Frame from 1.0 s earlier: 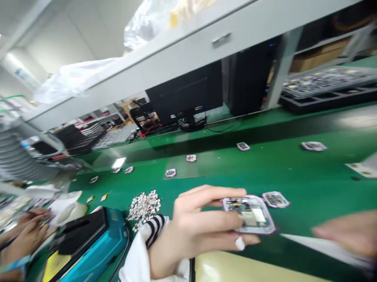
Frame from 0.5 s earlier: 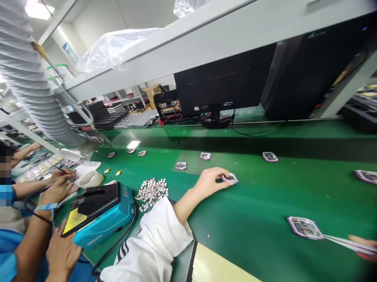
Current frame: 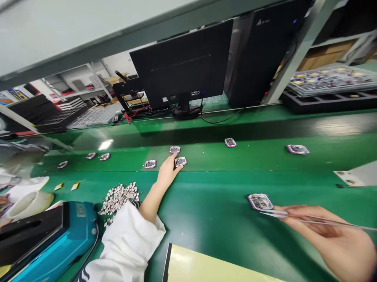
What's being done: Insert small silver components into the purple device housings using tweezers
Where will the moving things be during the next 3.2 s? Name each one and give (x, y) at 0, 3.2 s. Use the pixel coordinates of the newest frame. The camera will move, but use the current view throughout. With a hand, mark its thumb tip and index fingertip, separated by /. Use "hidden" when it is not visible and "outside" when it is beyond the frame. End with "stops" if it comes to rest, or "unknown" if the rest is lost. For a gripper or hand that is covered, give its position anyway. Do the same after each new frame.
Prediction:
purple device housing: (181, 162) (149, 165)
purple device housing: (175, 150) (227, 251)
left hand: (181, 166)/(178, 154) outside

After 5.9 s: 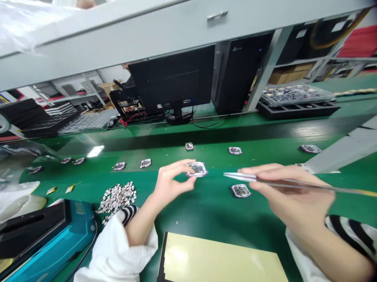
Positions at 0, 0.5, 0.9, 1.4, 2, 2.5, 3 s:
white-tipped metal tweezers: (295, 185) (254, 181) (262, 181) (331, 217) (348, 254) (262, 222) (374, 260)
purple device housing: (197, 168) (189, 159) stops
purple device housing: (189, 146) (189, 146) (191, 141) (257, 186) (253, 192) (255, 197) (256, 205)
left hand: (193, 178)/(194, 175) (182, 150)/(182, 141) (191, 145)/(187, 137) (224, 195)/(234, 159) (230, 202)/(238, 185) (234, 207)/(242, 195) (235, 225)/(232, 226)
right hand: (245, 185)/(256, 182) (239, 183)/(239, 180) (244, 182)/(245, 180) (262, 207)/(272, 201) (287, 245)/(287, 229) outside/(283, 262) (287, 238)/(311, 234)

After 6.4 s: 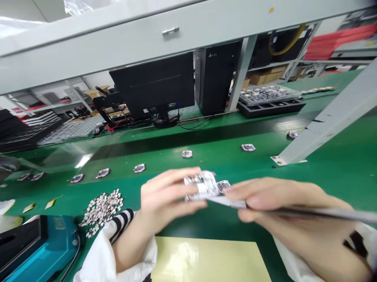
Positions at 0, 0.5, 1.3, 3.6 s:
white-tipped metal tweezers: (289, 211) (303, 174) (320, 188) (264, 219)
purple device housing: (201, 186) (166, 160) stops
purple device housing: (187, 154) (187, 154) (185, 150) (199, 192)
left hand: (198, 197)/(195, 188) (169, 162)/(167, 156) (188, 156)/(184, 141) (204, 215)/(198, 217)
right hand: (260, 231)/(259, 214) (243, 184)/(254, 178) (244, 192)/(252, 190) (248, 238)/(255, 222)

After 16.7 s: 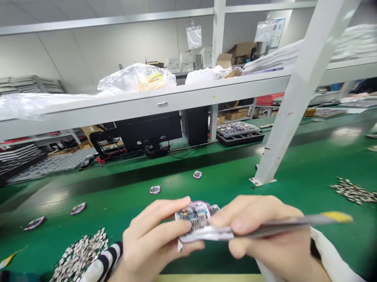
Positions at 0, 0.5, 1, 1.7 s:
white-tipped metal tweezers: (268, 229) (227, 180) (229, 186) (223, 204)
purple device housing: (193, 219) (190, 199) (189, 191) (198, 201)
right hand: (235, 241)/(248, 220) (216, 185)/(218, 180) (217, 187)/(218, 185) (208, 208)/(208, 203)

